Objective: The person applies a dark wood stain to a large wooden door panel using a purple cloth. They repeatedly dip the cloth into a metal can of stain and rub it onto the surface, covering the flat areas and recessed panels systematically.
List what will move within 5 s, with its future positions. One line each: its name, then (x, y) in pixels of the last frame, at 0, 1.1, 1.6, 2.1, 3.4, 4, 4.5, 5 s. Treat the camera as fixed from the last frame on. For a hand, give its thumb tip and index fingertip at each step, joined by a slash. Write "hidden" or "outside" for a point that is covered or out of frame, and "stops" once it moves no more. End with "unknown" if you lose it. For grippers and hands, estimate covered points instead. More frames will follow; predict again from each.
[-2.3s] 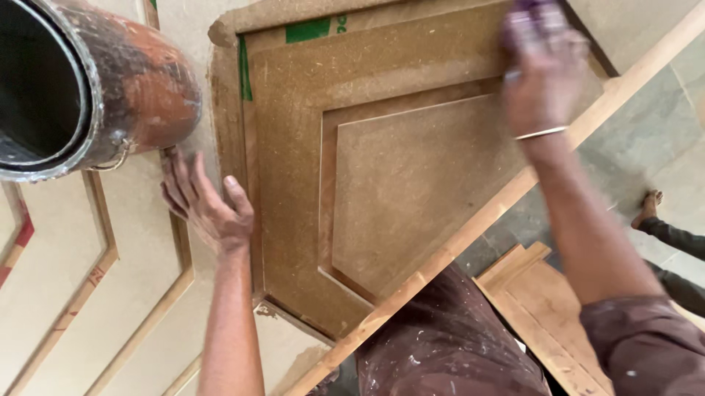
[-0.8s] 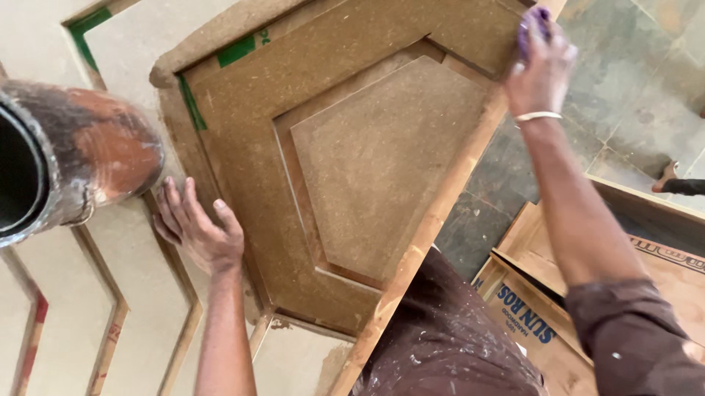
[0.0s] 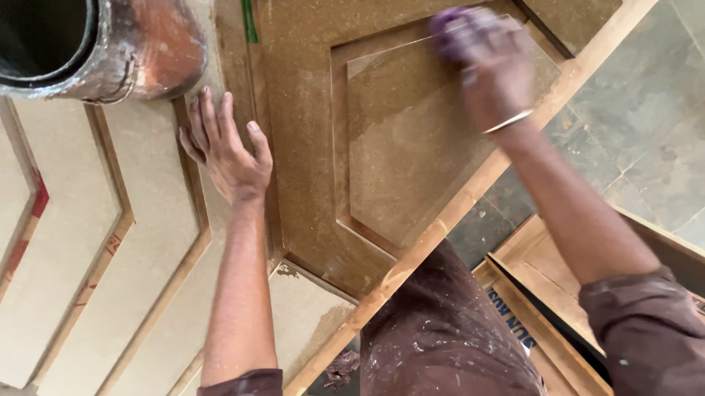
purple cloth: (454, 31) (427, 114) (520, 59) (483, 112) (251, 14) outside outside outside
orange and black metal stain can: (94, 46) (94, 46) (94, 46) (94, 46) (94, 46) outside outside outside
left hand: (249, 122)/(225, 95) (280, 154)/(260, 126) (286, 149)/(266, 118) (292, 145)/(271, 115) (116, 158)/(118, 142) (5, 122)/(15, 148) (47, 146)/(35, 163) (66, 142)/(18, 143)
right hand: (474, 61)/(449, 31) (440, 150)/(412, 131) (527, 82)/(518, 58) (510, 129)/(501, 103) (276, 41)/(257, 5) outside outside outside

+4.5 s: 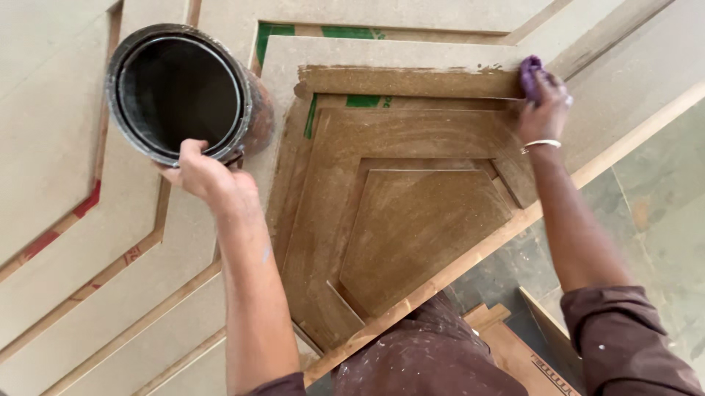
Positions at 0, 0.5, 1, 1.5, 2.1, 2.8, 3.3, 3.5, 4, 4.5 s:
purple cloth: (531, 78) (335, 90) (288, 112) (253, 127) (241, 143) (164, 237) (332, 225) (273, 242) (313, 234) (258, 241)
orange and black metal stain can: (189, 101) (225, 112) (257, 138) (249, 126) (239, 129) (293, 146) stops
left hand: (199, 143)/(159, 138) (219, 151)/(168, 122) (228, 169)/(171, 137) (221, 167)/(176, 138) (167, 168)/(173, 140) (162, 272)/(161, 258) (202, 265)/(183, 254) (199, 264)/(186, 252) (180, 269)/(182, 253) (175, 275)/(183, 249)
right hand: (530, 98)/(532, 73) (361, 117)/(336, 65) (278, 134)/(270, 128) (244, 118)/(254, 112) (238, 125)/(212, 129) (163, 245)/(151, 226) (331, 231)/(327, 221) (278, 245)/(272, 240) (306, 233)/(300, 231) (257, 249)/(252, 237)

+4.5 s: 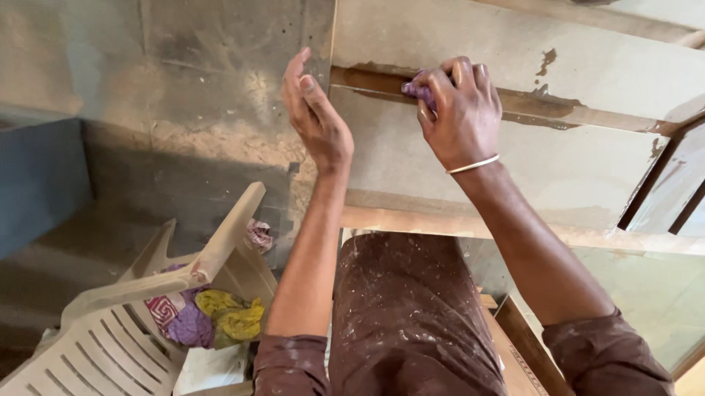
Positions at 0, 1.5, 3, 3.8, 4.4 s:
purple cloth: (420, 91) (654, 126) (640, 103) (618, 202) (583, 202)
left hand: (302, 84)/(305, 54) (407, 88)/(406, 57) (583, 101)/(589, 72) (598, 126)/(608, 98) (557, 128)/(568, 105)
right hand: (409, 103)/(415, 83) (641, 133)/(647, 124) (663, 106)/(669, 93) (605, 220)/(615, 189) (576, 228)/(584, 196)

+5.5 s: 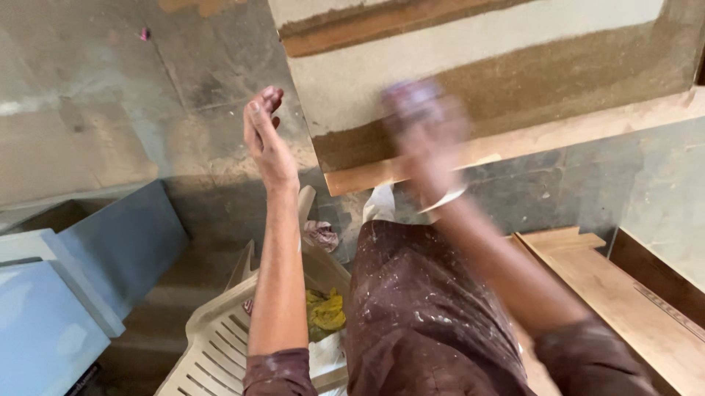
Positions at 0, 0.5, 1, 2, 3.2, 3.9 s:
purple cloth: (411, 102) (635, 10) (315, 96) (325, 181) (324, 59) (321, 39)
left hand: (252, 107)/(272, 92) (258, 111)/(276, 99) (235, 107)/(277, 94) (224, 131)/(267, 113) (241, 125)/(250, 94) (241, 134)/(217, 104)
right hand: (419, 118)/(404, 91) (622, 33)/outside (360, 132)/(330, 106) (345, 198)/(297, 189) (357, 97)/(319, 65) (317, 79)/(291, 42)

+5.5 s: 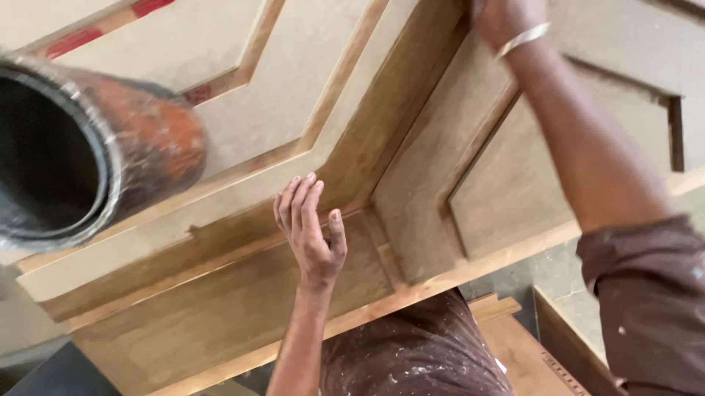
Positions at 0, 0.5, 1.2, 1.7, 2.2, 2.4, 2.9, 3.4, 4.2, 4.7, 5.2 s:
purple cloth: hidden (357, 197) (348, 133) outside (67, 82) (92, 54) (211, 185) (307, 139) (294, 154) (261, 167) (192, 200)
orange and black metal stain can: (88, 148) (88, 148) (88, 148) outside (29, 114) (69, 92) (132, 76) (281, 71) stops
left hand: (336, 206)/(317, 180) (305, 187)/(292, 165) (227, 203)/(202, 187) (0, 201)/outside (10, 154)/outside (14, 126)/outside outside (143, 262)/(113, 249) (156, 230)/(121, 225) (192, 244)/(180, 231) (206, 232)/(199, 218)

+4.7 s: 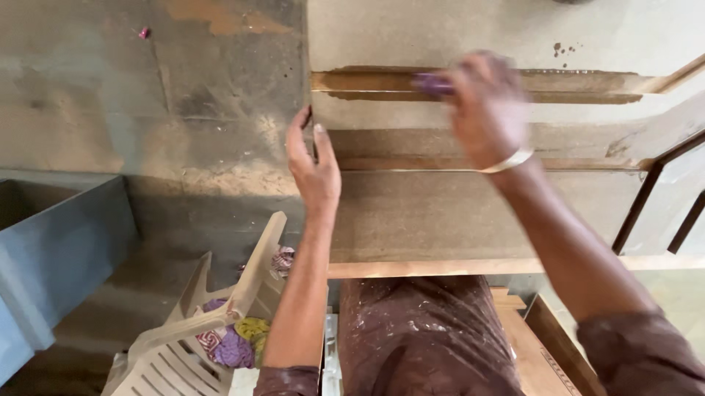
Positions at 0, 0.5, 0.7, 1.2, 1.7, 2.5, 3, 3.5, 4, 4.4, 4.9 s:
purple cloth: (434, 85) (341, 81) (402, 79) (517, 86) (537, 76) (572, 60) (583, 51) (611, 44) (614, 58) (617, 70) outside
left hand: (317, 127)/(305, 108) (335, 122)/(332, 105) (329, 126)/(322, 107) (342, 123)/(332, 101) (464, 110)/(470, 78) (501, 82)/(509, 53) (527, 68)/(538, 41) outside outside outside (537, 77)/(545, 56)
right hand: (441, 95)/(440, 80) (356, 92)/(352, 74) (409, 87)/(410, 74) (535, 107)/(534, 82) (568, 99)/(558, 74) (603, 83)/(580, 55) (615, 78)/(586, 48) (615, 69)/(610, 44) outside (632, 82)/(611, 56) outside

